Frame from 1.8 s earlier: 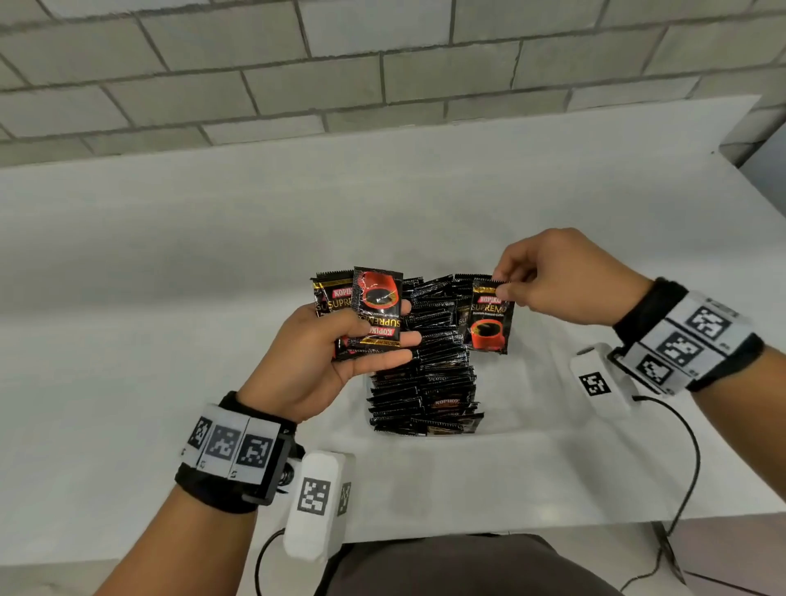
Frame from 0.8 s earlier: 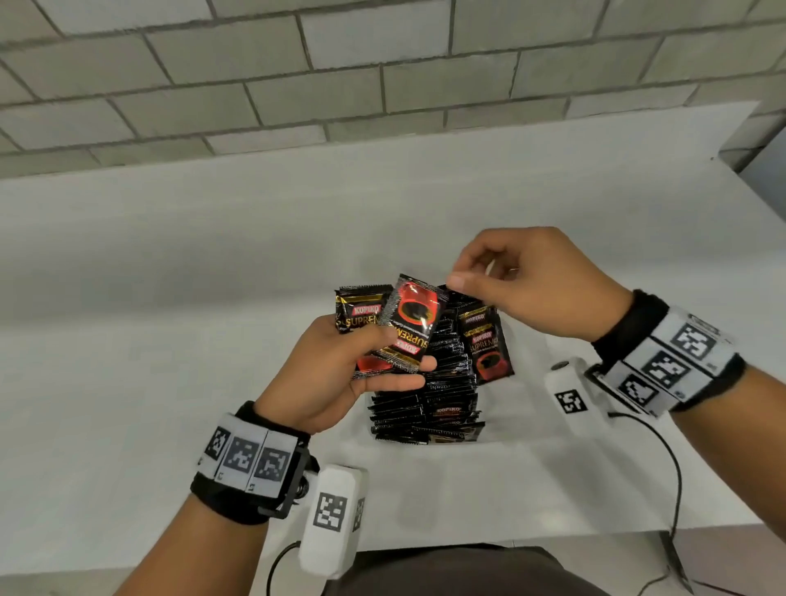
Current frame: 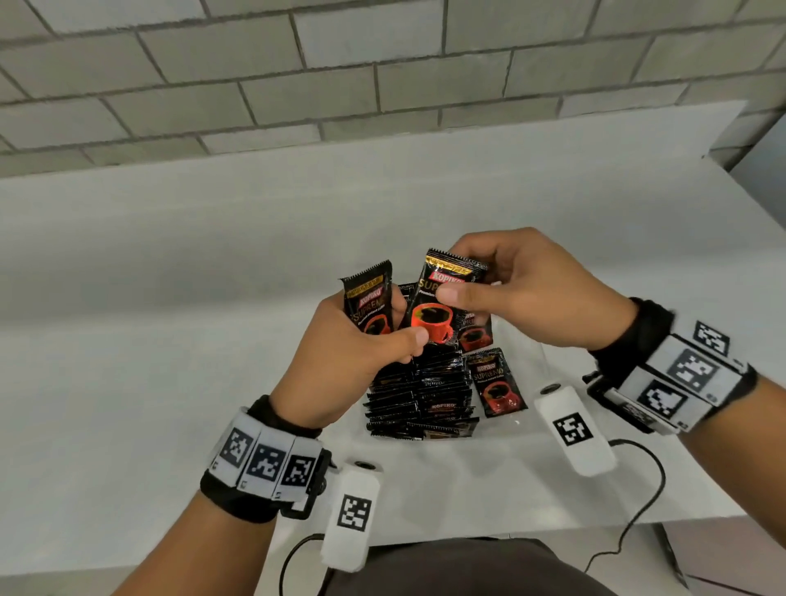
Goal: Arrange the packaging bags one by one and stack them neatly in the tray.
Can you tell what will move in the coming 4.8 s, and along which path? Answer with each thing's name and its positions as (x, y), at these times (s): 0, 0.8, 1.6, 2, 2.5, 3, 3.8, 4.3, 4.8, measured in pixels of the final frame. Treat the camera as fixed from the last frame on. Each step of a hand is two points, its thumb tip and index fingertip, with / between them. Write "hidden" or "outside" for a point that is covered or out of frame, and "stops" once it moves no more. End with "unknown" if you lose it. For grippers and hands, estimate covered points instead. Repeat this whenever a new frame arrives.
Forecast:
black and red coffee sachet: (495, 382) (495, 382) (496, 394) (492, 369) (472, 338) (472, 338) hidden hidden hidden
black and red coffee sachet: (440, 299) (471, 330) (467, 326) (467, 326) hidden hidden hidden hidden hidden
small bunch of black and red coffee sachets: (370, 301) (323, 301) (334, 308) (330, 309) (345, 320) (367, 322) (370, 318) (404, 320) (470, 332)
black and red coffee sachet: hidden hidden hidden hidden hidden (410, 326) (477, 350) (476, 351) hidden
left hand: (421, 333)/(405, 314) (374, 321)/(366, 306) (379, 328)/(375, 310) (376, 329)/(372, 313) (377, 323)/(389, 315) (404, 348)/(425, 326) (384, 334)/(384, 311) (393, 328)/(394, 314) (450, 341)/(428, 300)
right hand: (440, 297)/(437, 287) (473, 320)/(478, 313) (493, 389)/(503, 371) (493, 355)/(498, 347) (474, 323)/(477, 310) (441, 289)/(442, 274) (478, 337)/(479, 329) (475, 332)/(485, 320) (474, 309)/(468, 295)

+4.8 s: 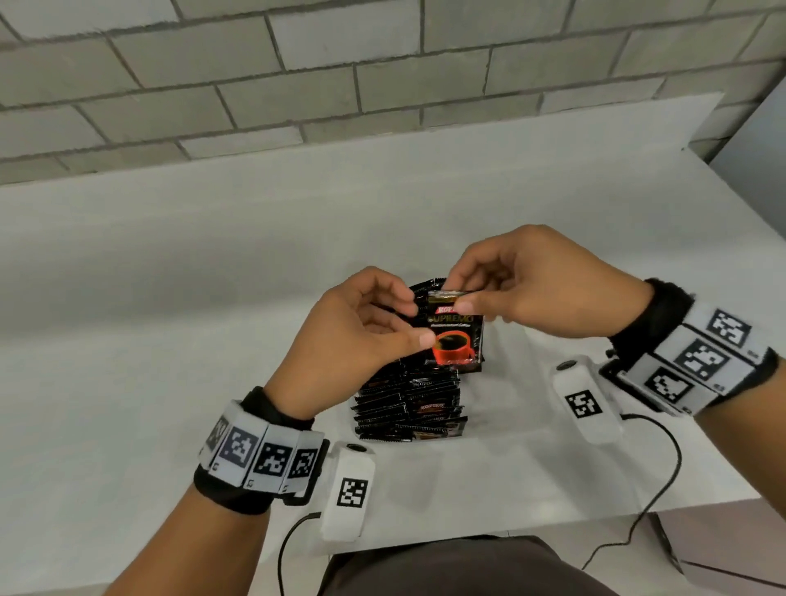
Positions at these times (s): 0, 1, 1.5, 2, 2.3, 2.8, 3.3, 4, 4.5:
small bunch of black and red coffee sachets: (454, 332) (462, 352) stops
left hand: (434, 342)/(412, 301) (420, 456)/(354, 320) (430, 446)/(351, 323) (425, 460)/(344, 324) (429, 444)/(353, 317) (399, 440)/(327, 311) (371, 316)/(351, 277) (363, 298)/(391, 271) (381, 298)/(397, 287)
right hand: (457, 308)/(451, 295) (466, 353)/(465, 324) (460, 436)/(475, 434) (438, 469)/(451, 389) (416, 466)/(439, 398) (455, 461)/(450, 365) (452, 276)/(463, 283) (408, 288)/(409, 283) (421, 285)/(413, 286)

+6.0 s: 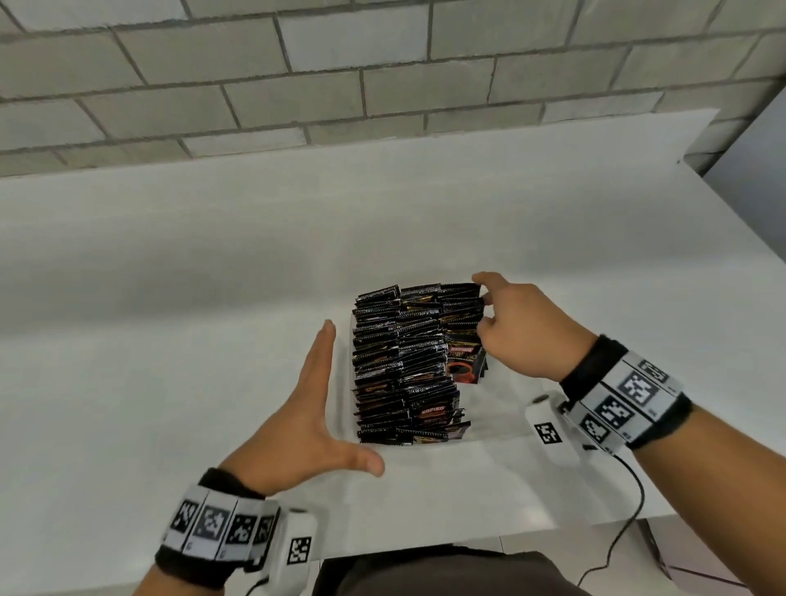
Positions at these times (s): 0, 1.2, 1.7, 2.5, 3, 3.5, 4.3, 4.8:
left hand: (387, 474)/(330, 323) (416, 461)/(341, 328) (416, 455)/(341, 326) (417, 456)/(360, 312) (439, 446)/(465, 394) (458, 475)/(485, 432) (444, 441)/(461, 380) (378, 341)/(356, 298)
right hand: (485, 317)/(472, 280) (496, 314)/(490, 275) (484, 313)/(478, 269) (478, 356)/(462, 269) (497, 367)/(524, 374) (472, 355)/(510, 354) (478, 379)/(467, 372) (495, 330)/(502, 327)

